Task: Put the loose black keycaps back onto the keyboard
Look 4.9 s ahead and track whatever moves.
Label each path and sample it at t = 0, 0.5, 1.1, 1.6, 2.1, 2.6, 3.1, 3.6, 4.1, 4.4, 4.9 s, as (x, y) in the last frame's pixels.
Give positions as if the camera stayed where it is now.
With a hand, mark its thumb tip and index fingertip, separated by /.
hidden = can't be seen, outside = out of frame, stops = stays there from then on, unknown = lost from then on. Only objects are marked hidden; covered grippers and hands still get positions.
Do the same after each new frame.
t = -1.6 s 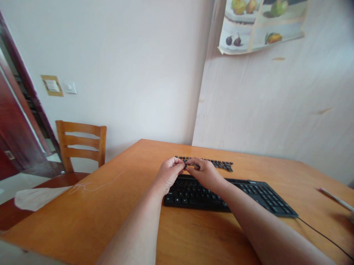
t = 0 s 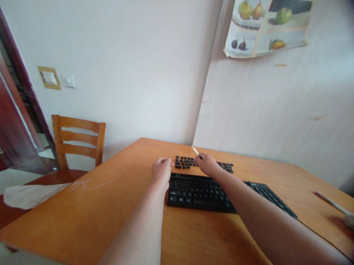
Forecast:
wire keycap puller: (199, 155) (205, 172) (199, 177) (201, 177) (205, 174) (206, 168) (213, 167) (204, 171) stops
black keycap: hidden hidden hidden hidden (197, 185) (194, 171) (193, 169) (193, 171) (198, 169) (197, 173) (195, 172)
left hand: (171, 160)/(171, 162) (174, 161)/(174, 164) (174, 162)/(174, 165) (181, 162)/(181, 165) (183, 164)/(182, 168) (194, 168)/(194, 170) (193, 167)/(192, 167) (194, 168)/(193, 166) (185, 165)/(185, 164) (183, 165)/(184, 165) (187, 168)/(189, 168)
right hand: (196, 160)/(195, 163) (198, 168)/(199, 177) (191, 184)/(194, 186) (190, 175)/(195, 186) (198, 169)/(199, 178) (201, 161)/(201, 170) (204, 161)/(202, 167) (197, 172)/(194, 170) (200, 169)/(198, 171) (199, 174)/(197, 175) (197, 172)/(195, 175)

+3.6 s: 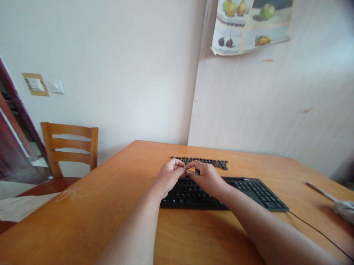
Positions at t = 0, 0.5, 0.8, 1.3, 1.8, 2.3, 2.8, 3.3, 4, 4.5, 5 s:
wire keycap puller: (197, 171) (198, 168) (197, 170) (197, 169) (197, 168) (196, 170) (196, 170) (197, 171) (197, 164) (193, 163) (193, 161)
black keycap: (186, 171) (191, 169) (191, 173) (188, 172) (185, 170) (184, 170) (185, 170) (186, 169) (192, 167) (187, 167) (186, 167)
left hand: (187, 168)/(185, 166) (178, 166)/(178, 164) (176, 165)/(177, 165) (181, 168)/(182, 169) (185, 168)/(185, 169) (184, 167)/(185, 168) (186, 169)/(187, 169) (187, 170)/(185, 166) (171, 163)/(172, 162) (167, 162)/(168, 163) (168, 162)/(168, 163)
right hand: (189, 172)/(187, 170) (193, 169)/(191, 171) (193, 174)/(191, 174) (190, 172)/(189, 175) (190, 169)/(189, 170) (190, 172)/(186, 170) (189, 171)/(188, 171) (190, 173)/(188, 170) (195, 168)/(196, 170) (190, 168)/(191, 169) (190, 164)/(192, 166)

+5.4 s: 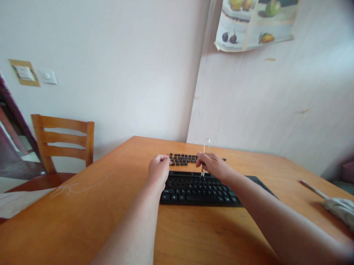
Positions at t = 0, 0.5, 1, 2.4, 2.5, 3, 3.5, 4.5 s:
wire keycap puller: (204, 162) (201, 173) (195, 177) (191, 175) (192, 173) (193, 172) (196, 171) (201, 172)
left hand: (169, 160)/(170, 161) (171, 161)/(171, 162) (171, 162)/(172, 163) (177, 164)/(177, 166) (177, 164)/(177, 167) (177, 165)/(177, 167) (177, 165)/(178, 168) (180, 167)/(180, 169)
right hand: (199, 154)/(197, 166) (194, 179)/(193, 182) (188, 183)/(190, 188) (187, 179)/(190, 183) (187, 177)/(192, 183) (188, 179)/(189, 181) (188, 178)/(191, 179) (189, 167)/(193, 182)

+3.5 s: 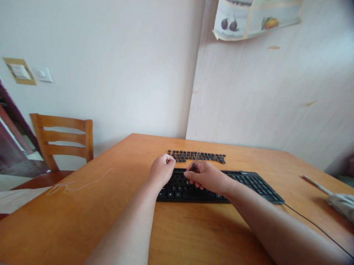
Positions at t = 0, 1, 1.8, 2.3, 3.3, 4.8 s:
wire keycap puller: (193, 168) (197, 168) (201, 164) (205, 164) (200, 166) (192, 158)
black keycap: hidden hidden (187, 168) (185, 164) (188, 164) (188, 161)
left hand: (174, 162)/(175, 165) (177, 164)/(177, 166) (184, 162)/(185, 164) (186, 165)/(184, 161) (185, 161)/(183, 158) (170, 157)/(171, 158)
right hand: (185, 175)/(188, 176) (185, 164)/(190, 179) (195, 156)/(193, 166) (197, 156)/(195, 165) (193, 166)/(191, 163) (191, 162)/(191, 163)

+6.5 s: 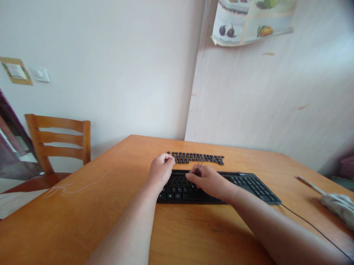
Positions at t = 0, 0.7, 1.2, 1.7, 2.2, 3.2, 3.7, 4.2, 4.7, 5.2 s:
wire keycap puller: (197, 172) (206, 167) (203, 168) (203, 168) (195, 170) (196, 158) (198, 153) (205, 167) (204, 170) (204, 170)
black keycap: hidden (196, 177) (189, 169) (188, 169) (188, 170) (191, 163) stops
left hand: (174, 160)/(174, 162) (182, 165)/(182, 168) (192, 169)/(188, 168) (190, 169)/(187, 165) (190, 169)/(187, 165) (169, 158)/(170, 159) (170, 159)/(171, 159) (172, 159)/(173, 161) (173, 159)/(173, 162) (175, 160)/(176, 162)
right hand: (188, 175)/(194, 180) (200, 157)/(200, 170) (195, 162)/(194, 171) (198, 161)/(196, 166) (191, 173)/(189, 170) (194, 163)/(193, 162) (196, 156)/(196, 159) (199, 165)/(200, 172) (196, 171)/(200, 177) (194, 172)/(201, 179)

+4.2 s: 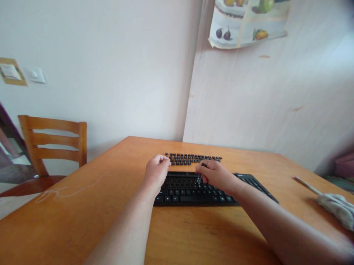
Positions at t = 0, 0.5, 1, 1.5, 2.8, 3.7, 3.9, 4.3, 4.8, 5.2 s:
wire keycap puller: (203, 169) (201, 171) (202, 172) (201, 172) (200, 172) (201, 171) (202, 171) (208, 166) (221, 154) (218, 155)
left hand: (170, 161)/(170, 163) (170, 161)/(170, 163) (173, 162)/(173, 164) (183, 167)/(183, 169) (186, 173)/(185, 175) (187, 176)/(186, 177) (187, 176)/(186, 178) (187, 177)/(187, 179) (189, 186)/(189, 185) (191, 177)/(190, 172)
right hand: (197, 167)/(197, 174) (194, 173)/(198, 179) (192, 174)/(198, 181) (191, 173)/(197, 181) (193, 176)/(198, 186) (197, 181)/(197, 183) (198, 179)/(198, 181) (201, 171)/(201, 173) (214, 157)/(211, 162) (214, 160)/(209, 157)

